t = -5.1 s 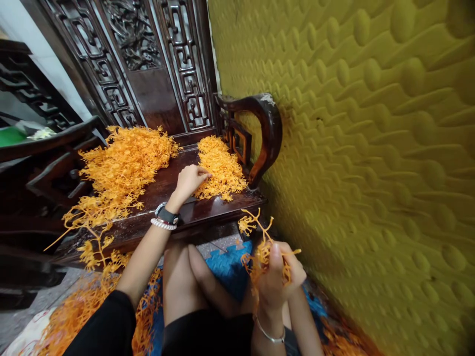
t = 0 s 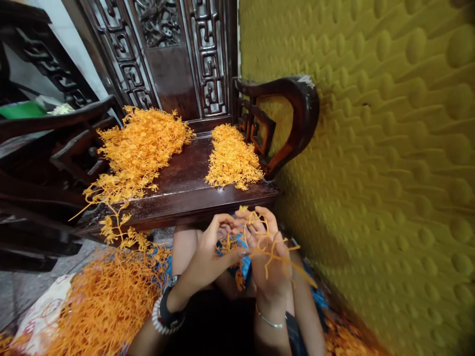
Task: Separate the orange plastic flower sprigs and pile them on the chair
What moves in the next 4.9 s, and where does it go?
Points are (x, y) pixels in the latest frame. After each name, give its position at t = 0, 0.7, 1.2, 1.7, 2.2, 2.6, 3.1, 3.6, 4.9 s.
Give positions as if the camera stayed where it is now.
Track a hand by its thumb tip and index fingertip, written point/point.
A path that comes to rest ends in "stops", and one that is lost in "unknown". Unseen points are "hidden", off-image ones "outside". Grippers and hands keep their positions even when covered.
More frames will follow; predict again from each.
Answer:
orange plastic flower sprig: (256, 242) (244, 260) (239, 272) (248, 281) (249, 270) (252, 276) (251, 262) (256, 248) (238, 247)
left hand: (245, 246)/(237, 227) (214, 241)/(222, 233) (217, 249)/(220, 256) (218, 262)/(218, 281) (211, 246)/(215, 271) (238, 260)/(229, 269) (220, 292)/(212, 315) (112, 273)/(101, 278) (215, 243)/(218, 247)
right hand: (275, 226)/(257, 209) (238, 239)/(239, 237) (231, 250)/(227, 253) (281, 268)/(267, 287) (266, 236)/(258, 267) (247, 228)/(249, 263) (255, 217)/(260, 246) (267, 205)/(257, 223) (256, 206)/(231, 202)

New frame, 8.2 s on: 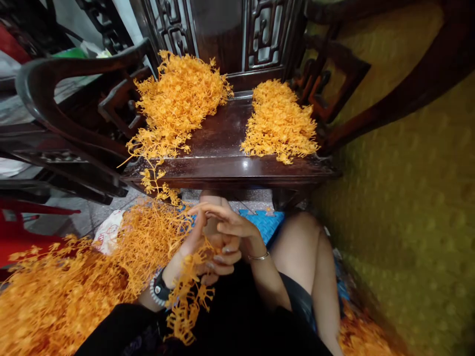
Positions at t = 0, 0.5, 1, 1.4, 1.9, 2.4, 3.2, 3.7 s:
orange plastic flower sprig: (191, 277) (181, 261) (188, 259) (200, 235) (211, 221) (247, 213) (261, 220) (259, 227)
right hand: (217, 231)/(194, 223) (213, 238)/(230, 246) (233, 252)/(247, 261) (220, 231)/(210, 208) (222, 211)/(233, 221) (300, 187)/(271, 209) (282, 190)/(253, 213) (293, 193)/(270, 228)

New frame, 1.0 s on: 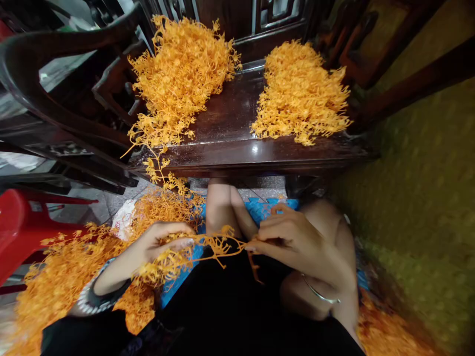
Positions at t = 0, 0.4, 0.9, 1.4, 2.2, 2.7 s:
orange plastic flower sprig: (197, 252) (208, 228) (220, 213) (261, 204) (278, 212) (276, 220)
left hand: (189, 242)/(191, 242) (203, 234)/(212, 221) (216, 223)/(217, 197) (214, 222)/(213, 227) (256, 237)/(253, 217) (235, 214)/(237, 229)
right hand: (245, 246)/(261, 255) (230, 224)/(218, 198) (232, 202)/(245, 213) (330, 172)/(290, 199) (306, 177)/(268, 205) (322, 180)/(289, 221)

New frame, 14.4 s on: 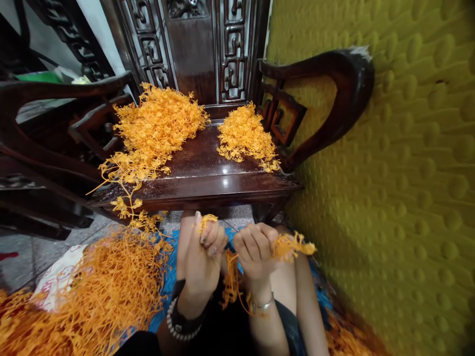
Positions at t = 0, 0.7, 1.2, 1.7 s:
orange plastic flower sprig: (260, 255) (268, 240) (315, 245) (278, 233)
small orange plastic floret: (207, 222) (228, 210) (245, 170) (243, 170)
left hand: (204, 213)/(207, 243) (229, 209)/(237, 204) (247, 171)/(241, 157) (248, 175)/(246, 163)
right hand: (282, 229)/(260, 249) (276, 212)/(271, 230) (332, 220)/(319, 239) (290, 210)/(287, 229)

